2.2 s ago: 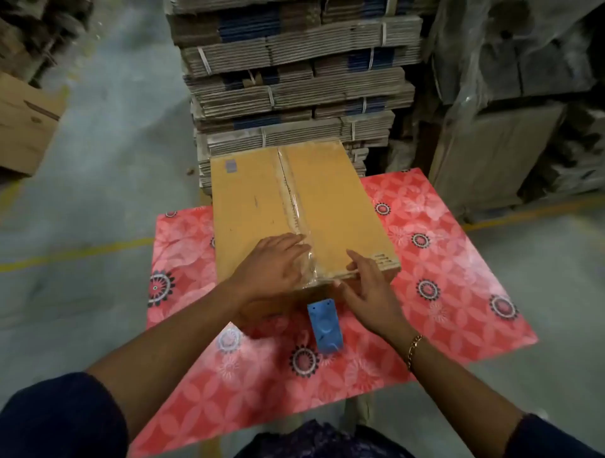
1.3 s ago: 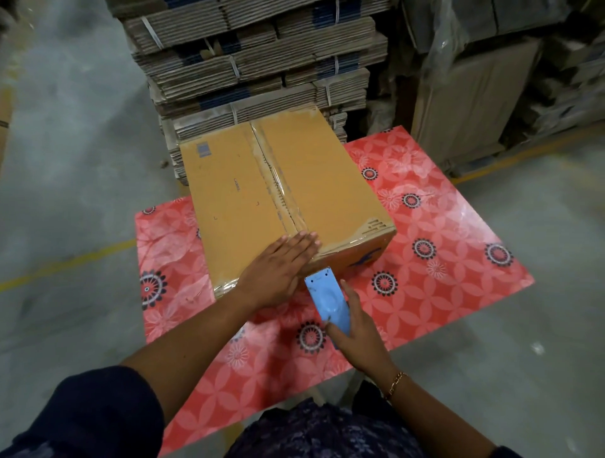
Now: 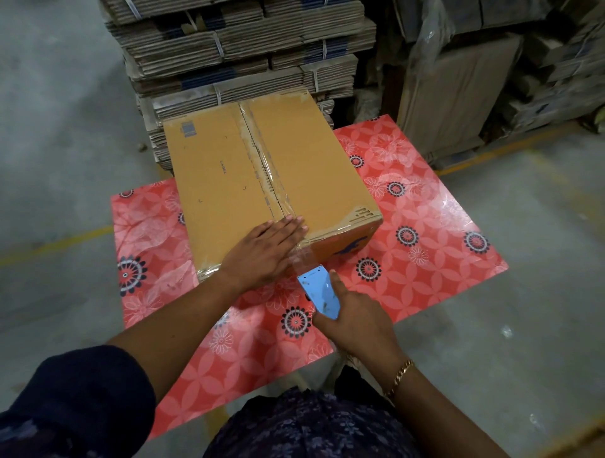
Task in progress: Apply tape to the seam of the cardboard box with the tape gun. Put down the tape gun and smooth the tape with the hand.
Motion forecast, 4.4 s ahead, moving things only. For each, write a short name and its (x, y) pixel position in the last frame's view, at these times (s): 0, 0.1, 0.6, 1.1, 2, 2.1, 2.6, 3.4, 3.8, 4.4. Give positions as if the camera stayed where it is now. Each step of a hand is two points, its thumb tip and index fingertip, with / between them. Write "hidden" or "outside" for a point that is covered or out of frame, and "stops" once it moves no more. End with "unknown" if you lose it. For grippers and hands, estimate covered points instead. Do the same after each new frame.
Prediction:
blue tape gun with clear tape roll: (320, 292) (318, 289) (325, 329) (320, 299) (326, 302) stops
left hand: (295, 254)/(302, 224) (296, 253)/(302, 224) (294, 252)/(301, 225) (294, 252)/(301, 223) (285, 256)/(286, 217) (277, 263)/(275, 228) (297, 261)/(300, 267) (291, 255)/(295, 268) (288, 255)/(288, 267) (294, 261)/(285, 265)
right hand: (314, 311)/(332, 264) (312, 302)/(329, 263) (322, 346)/(333, 334) (339, 319)/(314, 290) (314, 259)/(314, 261) (314, 260)/(314, 261) (315, 260)/(312, 261) (309, 252)/(311, 265) (306, 250)/(306, 223) (302, 248)/(297, 210)

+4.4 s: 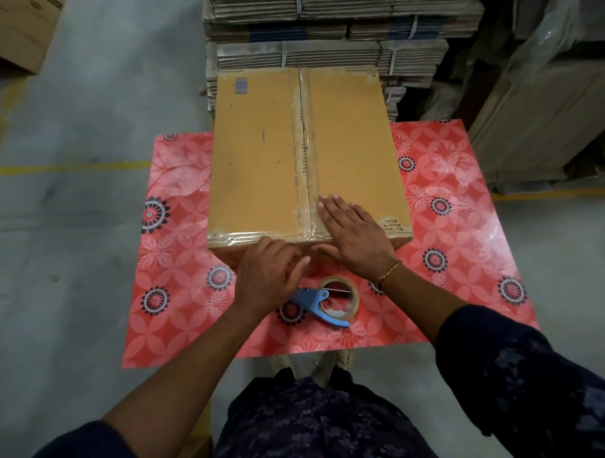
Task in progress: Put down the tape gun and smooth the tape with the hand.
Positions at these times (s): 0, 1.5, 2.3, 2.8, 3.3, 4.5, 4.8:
left hand: (303, 255)/(294, 255) (313, 239)/(301, 209) (303, 251)/(298, 207) (305, 252)/(303, 203) (301, 251)/(300, 209) (270, 273)/(265, 248) (263, 293)/(259, 280)
right hand: (316, 243)/(324, 203) (316, 240)/(323, 204) (316, 245)/(324, 204) (315, 249)/(327, 200) (317, 246)/(320, 208) (318, 333)/(330, 299) (327, 321)/(322, 304)

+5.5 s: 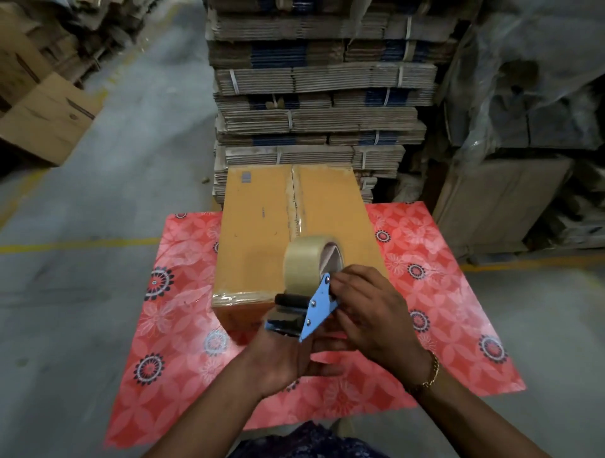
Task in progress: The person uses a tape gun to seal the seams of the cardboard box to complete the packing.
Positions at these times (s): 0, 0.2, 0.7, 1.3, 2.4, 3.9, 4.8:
blue tape gun with clear tape roll: (308, 283) (308, 253) (285, 179) (288, 172) (325, 223) (344, 257) (344, 257)
left hand: (310, 303)/(345, 312) (321, 256)/(350, 257) (260, 166)/(301, 164) (249, 157)/(294, 161) (311, 218)/(342, 228) (336, 318)/(340, 313) (338, 315)/(339, 312)
right hand: (343, 303)/(331, 281) (344, 268)/(326, 238) (321, 252)/(307, 269) (315, 222)/(307, 247) (349, 292)/(343, 307) (348, 309)/(340, 325) (356, 316)/(360, 315)

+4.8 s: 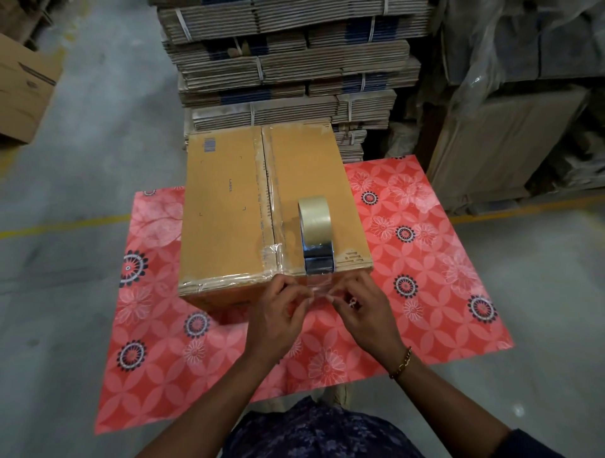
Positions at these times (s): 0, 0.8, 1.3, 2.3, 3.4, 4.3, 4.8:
left hand: (310, 297)/(312, 294) (316, 306)/(316, 293) (317, 302)/(316, 301) (319, 295)/(314, 296) (321, 297)/(298, 289) (299, 306)/(300, 297) (291, 220)/(309, 225)
right hand: (330, 296)/(334, 296) (335, 302)/(337, 300) (336, 302)/(337, 301) (335, 294)/(335, 298) (330, 294)/(331, 286) (348, 301)/(338, 300) (335, 221)/(329, 221)

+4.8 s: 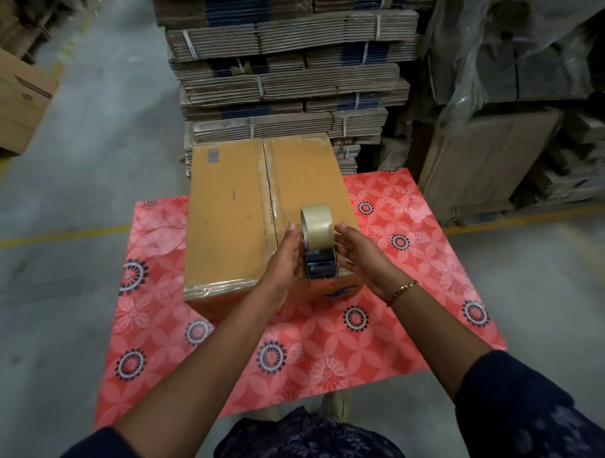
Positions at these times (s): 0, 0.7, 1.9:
blue tape gun with clear tape roll: (319, 240) (375, 239) (418, 250)
left hand: (296, 225)/(313, 230) (369, 230)/(387, 237) (432, 240)/(422, 251)
right hand: (338, 226)/(331, 227) (394, 231)/(374, 237) (429, 240)/(419, 247)

